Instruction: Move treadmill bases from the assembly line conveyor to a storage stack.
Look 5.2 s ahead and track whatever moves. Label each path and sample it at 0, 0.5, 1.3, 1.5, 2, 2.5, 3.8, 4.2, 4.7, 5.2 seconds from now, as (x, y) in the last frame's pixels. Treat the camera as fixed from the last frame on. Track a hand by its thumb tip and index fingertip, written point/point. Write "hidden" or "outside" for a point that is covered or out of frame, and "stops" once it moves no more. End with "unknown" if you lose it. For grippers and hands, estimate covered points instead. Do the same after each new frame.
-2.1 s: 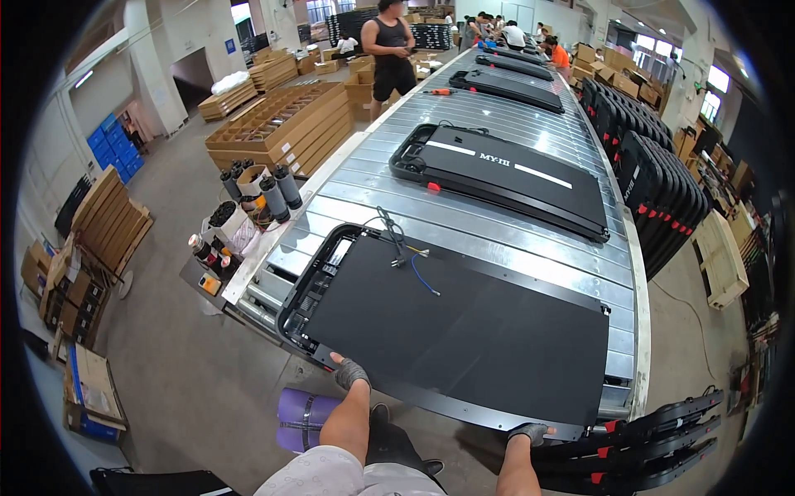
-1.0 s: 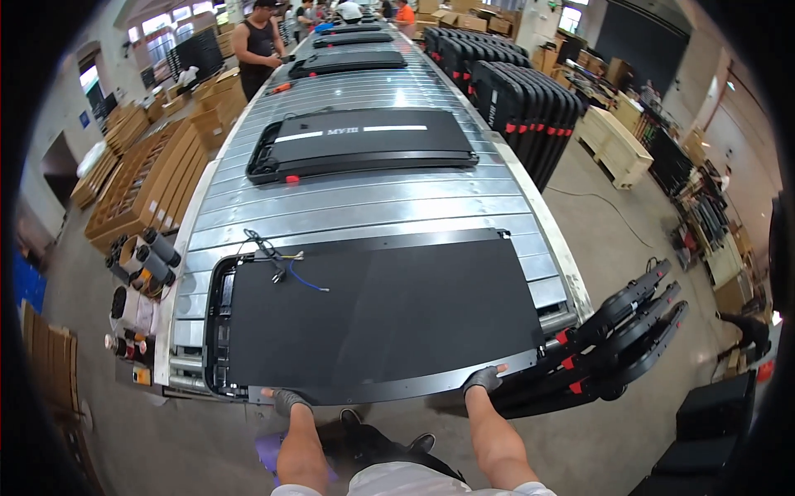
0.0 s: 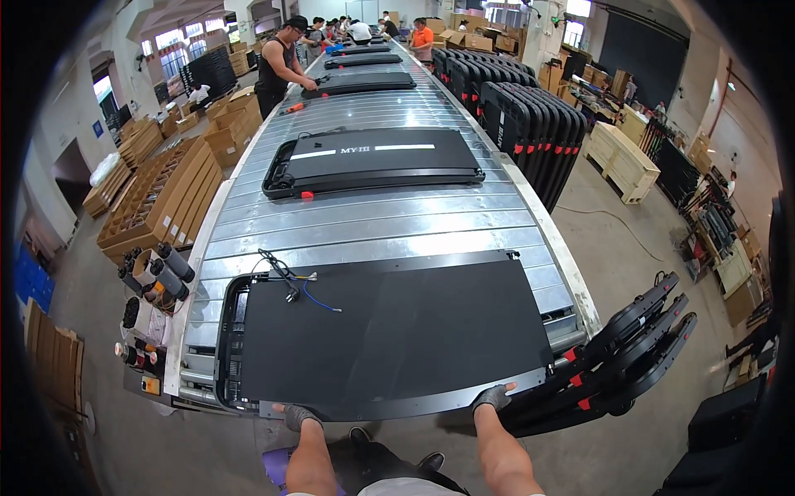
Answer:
black treadmill base with loose wires: (383, 337) (384, 336) (384, 335) (382, 336) (383, 335) (385, 336) (382, 341) (388, 340) (374, 340) (361, 345)
left hand: (275, 403)/(296, 415) (276, 402)/(298, 414) (276, 402)/(299, 415) (276, 403)/(298, 414) (276, 402)/(297, 414) (277, 403)/(299, 414) (275, 403)/(300, 414) (278, 401)/(297, 414) (293, 405)/(316, 397) (297, 412)/(319, 405)

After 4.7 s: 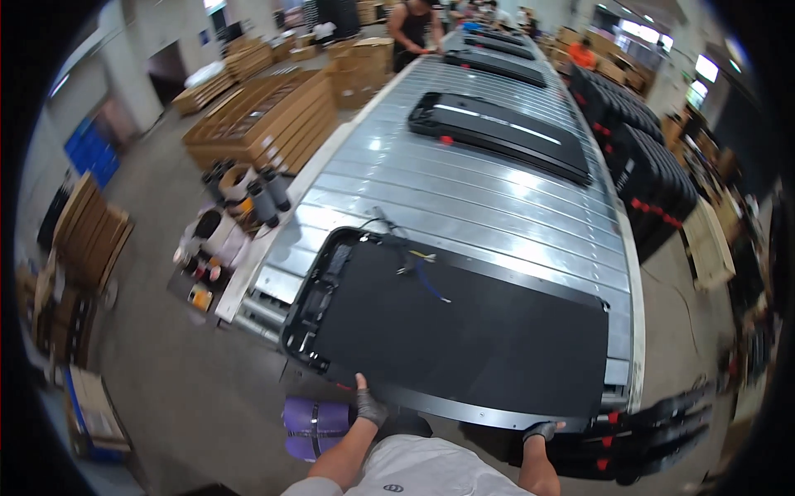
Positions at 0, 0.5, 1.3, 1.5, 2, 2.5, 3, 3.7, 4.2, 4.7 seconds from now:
black treadmill base with loose wires: (455, 335) (442, 335) (455, 333) (456, 331) (455, 333) (459, 328) (463, 324) stops
left hand: (355, 375)/(378, 372) (354, 381)/(375, 378) (342, 367)/(378, 370) (345, 366)/(372, 369) (381, 374)/(401, 380) (378, 364)/(402, 371) (380, 356)/(393, 362) (378, 354)/(392, 361) (378, 357)/(392, 363) (373, 353)/(385, 358)
right hand: (565, 421)/(543, 418) (564, 422)/(540, 421) (547, 417)/(529, 426) (546, 416)/(530, 427) (519, 405)/(495, 398) (520, 396)/(496, 392) (516, 387)/(493, 389) (512, 387)/(494, 388) (512, 388)/(492, 388) (514, 388)/(489, 400)

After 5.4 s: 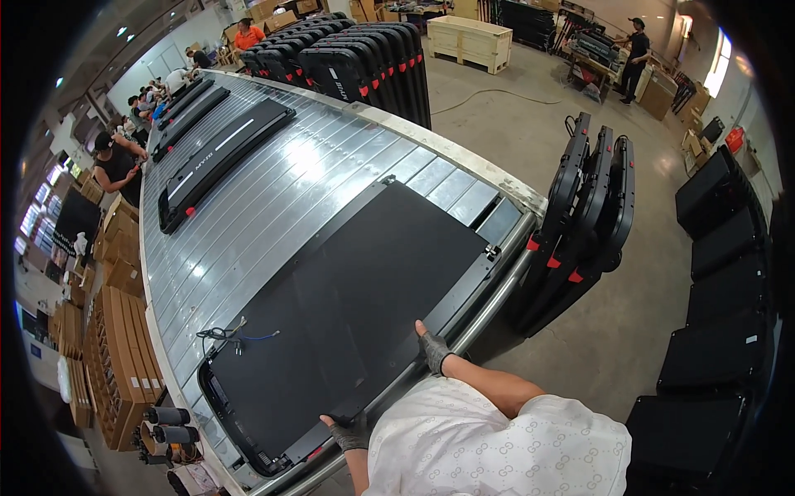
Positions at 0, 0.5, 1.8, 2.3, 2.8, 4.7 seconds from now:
black treadmill base with loose wires: (343, 320) (338, 319) (324, 321) stops
left hand: (317, 419)/(335, 407) (319, 417)/(337, 406) (366, 423)/(377, 422) (388, 428)/(398, 426) (385, 430)/(392, 430) (543, 494)/(538, 495)
right hand: (417, 321)/(419, 337) (418, 320)/(416, 335) (524, 280)/(521, 279) (604, 201)/(611, 187) (592, 224)/(600, 202) (617, 213)/(615, 206)

